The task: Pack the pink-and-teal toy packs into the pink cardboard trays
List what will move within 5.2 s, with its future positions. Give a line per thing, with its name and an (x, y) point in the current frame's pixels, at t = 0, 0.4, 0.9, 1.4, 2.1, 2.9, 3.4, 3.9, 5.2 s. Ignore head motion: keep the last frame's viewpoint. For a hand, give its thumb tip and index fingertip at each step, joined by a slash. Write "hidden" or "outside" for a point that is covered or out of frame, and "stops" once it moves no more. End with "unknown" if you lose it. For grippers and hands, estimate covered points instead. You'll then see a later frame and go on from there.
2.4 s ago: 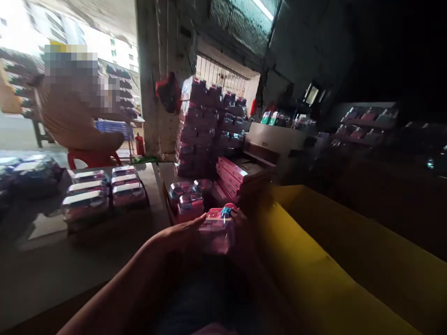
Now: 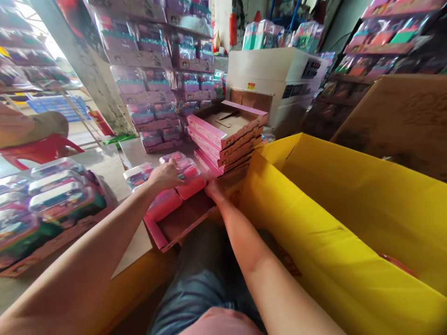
pink toy pack with clear lid: (162, 200) (161, 200) (163, 197) (160, 197) (163, 196) (162, 191) (164, 194) (161, 187) (158, 193)
left hand: (190, 183)/(176, 165) (187, 187)/(178, 170) (184, 189)/(181, 161) (180, 190)/(178, 163) (193, 184)/(191, 160) (173, 189)/(168, 165) (174, 194)/(174, 176) (169, 193)/(160, 163) unknown
right hand: (206, 185)/(206, 185) (209, 185)/(208, 185) (200, 189)/(198, 176) (197, 191)/(200, 181) unknown

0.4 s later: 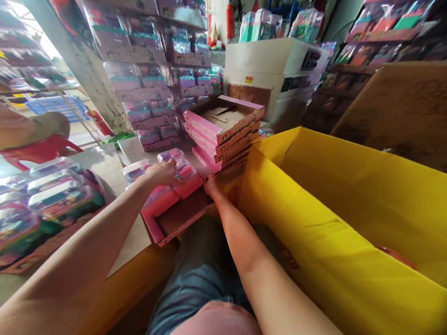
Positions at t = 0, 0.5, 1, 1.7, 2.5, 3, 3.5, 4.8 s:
pink toy pack with clear lid: (159, 197) (161, 194) (158, 195) (161, 193) (159, 188) (162, 191) (158, 184) (156, 190)
left hand: (184, 184)/(175, 167) (181, 185)/(178, 158) (178, 187)/(175, 160) (191, 181)/(188, 157) (170, 186)/(165, 162) (172, 191)/(171, 173) (166, 190)/(156, 160) unknown
right hand: (207, 182)/(206, 181) (198, 186)/(196, 172) (195, 188)/(198, 177) unknown

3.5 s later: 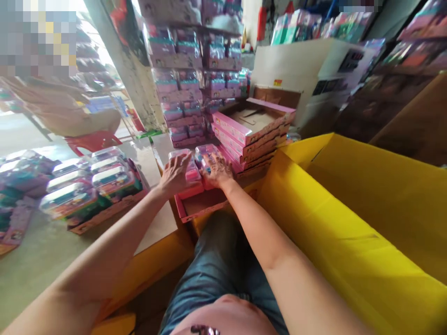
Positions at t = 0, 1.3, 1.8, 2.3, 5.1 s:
right hand: (200, 171)/(205, 157) (334, 182)/(331, 164) (314, 248)/(301, 220) unknown

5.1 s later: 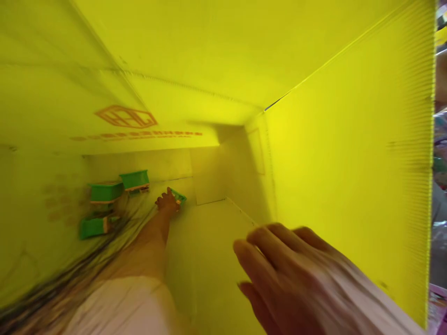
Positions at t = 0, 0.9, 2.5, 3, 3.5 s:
teal toy pack with clear lid: (175, 197) (234, 239) hidden outside outside
teal toy pack with clear lid: (135, 181) (129, 183) hidden hidden outside
left hand: (180, 208)/(172, 194) (161, 177)/(139, 170) unknown

